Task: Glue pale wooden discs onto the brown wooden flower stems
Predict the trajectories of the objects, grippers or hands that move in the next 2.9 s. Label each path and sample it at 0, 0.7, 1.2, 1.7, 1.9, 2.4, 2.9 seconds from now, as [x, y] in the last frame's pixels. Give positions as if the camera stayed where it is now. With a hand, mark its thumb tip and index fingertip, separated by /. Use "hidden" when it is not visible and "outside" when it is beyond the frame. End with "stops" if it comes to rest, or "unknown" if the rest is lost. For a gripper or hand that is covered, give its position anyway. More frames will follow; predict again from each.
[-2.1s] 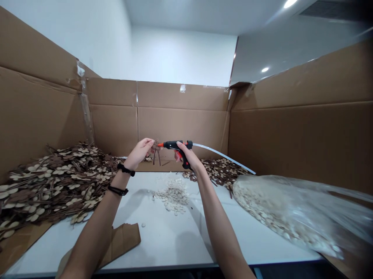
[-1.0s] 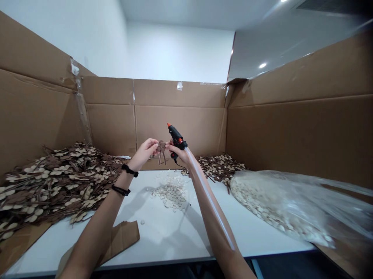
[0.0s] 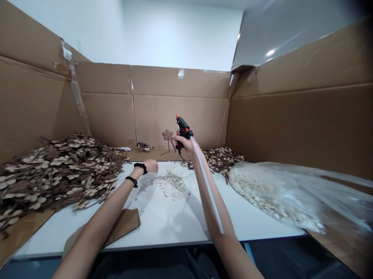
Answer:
black and orange hot glue gun: [184, 127] [186, 127] [180, 128] [176, 129] stops
right hand: [173, 136]/[178, 135] [175, 135]/[179, 134] [171, 136]/[175, 135] [167, 139]/[171, 140] [168, 139]/[172, 140] [169, 138]/[174, 141] [166, 138]/[172, 138]

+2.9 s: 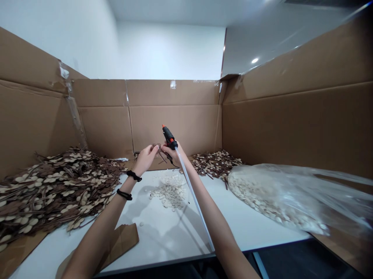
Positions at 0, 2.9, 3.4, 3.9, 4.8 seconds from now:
black and orange hot glue gun: [169, 137] hidden hidden hidden [185, 135]

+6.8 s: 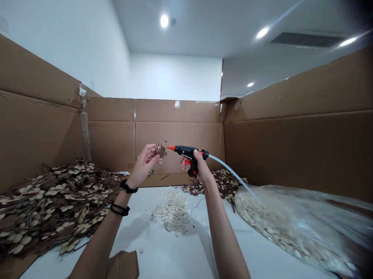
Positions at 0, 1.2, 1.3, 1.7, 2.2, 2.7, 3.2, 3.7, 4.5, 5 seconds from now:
black and orange hot glue gun: [188, 152] [185, 156] [185, 156] [185, 156] [193, 145] [181, 147] [176, 150] [175, 150] [180, 148] [177, 150]
brown wooden flower stem: [161, 151] [162, 153] [162, 153] [163, 153] [164, 154] [165, 158] [162, 161] [161, 161] [164, 159] [162, 157]
left hand: [160, 155]/[157, 149] [161, 160]/[157, 156] [161, 160]/[157, 157] [161, 160]/[157, 156] [163, 160]/[158, 155] [166, 163]/[159, 155] [165, 165]/[163, 158] [168, 167]/[164, 163] [164, 156]/[162, 161] [164, 158]/[162, 159]
right hand: [193, 149]/[184, 163] [186, 151]/[186, 166] [185, 151]/[187, 167] [185, 152]/[189, 165] [182, 152]/[181, 152] [170, 155]/[174, 154] [168, 158]/[170, 157] [166, 160]/[169, 160] [168, 156]/[173, 155] [166, 158]/[170, 157]

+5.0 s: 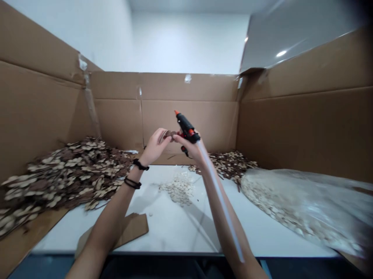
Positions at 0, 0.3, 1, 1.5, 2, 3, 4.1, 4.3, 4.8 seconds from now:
black and orange hot glue gun: [187, 128] [186, 129] [190, 128] [206, 125] [200, 126] [197, 127] [191, 133] stops
brown wooden flower stem: [170, 135] [170, 135] [174, 136] [186, 131] [181, 132] [172, 136] [167, 132] stops
left hand: [172, 137]/[170, 138] [171, 136]/[170, 138] [174, 136]/[175, 137] [164, 179]/[166, 178] [168, 174]/[167, 174] [173, 138]/[170, 140] [170, 136]/[166, 139] stops
right hand: [175, 136]/[179, 135] [174, 138]/[177, 137] [178, 137]/[182, 136] [192, 131]/[196, 130] [188, 132]/[191, 131] [192, 127]/[188, 139] [195, 126]/[192, 144] [194, 126]/[191, 143] [192, 128]/[194, 144]

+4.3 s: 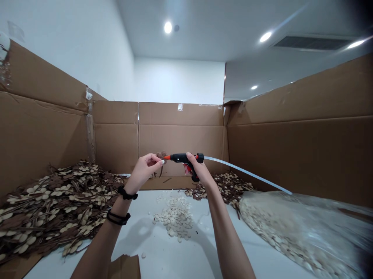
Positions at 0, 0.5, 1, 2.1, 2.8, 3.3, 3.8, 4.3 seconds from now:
brown wooden flower stem: [161, 157] [161, 157] [166, 160] [165, 161] [166, 163] [164, 158] [166, 161] [166, 162]
left hand: [166, 161]/[161, 165] [165, 160]/[160, 164] [169, 162]/[164, 166] [167, 161]/[160, 153] [168, 162]/[167, 166] [163, 156]/[165, 159] [166, 159]/[167, 163] [167, 161]/[167, 165]
right hand: [187, 152]/[186, 167] [185, 154]/[188, 169] [175, 159]/[175, 159] [170, 163]/[175, 163] stops

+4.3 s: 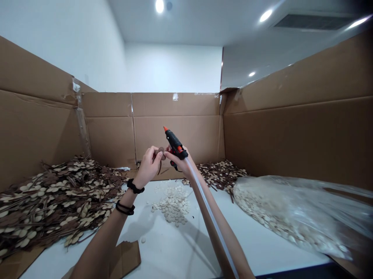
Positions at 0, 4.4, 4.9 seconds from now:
black and orange hot glue gun: [175, 143] [244, 148] [237, 144]
left hand: [162, 152]/[162, 157] [131, 172]/[132, 173] unknown
right hand: [164, 153]/[168, 152] [232, 148]/[232, 147] unknown

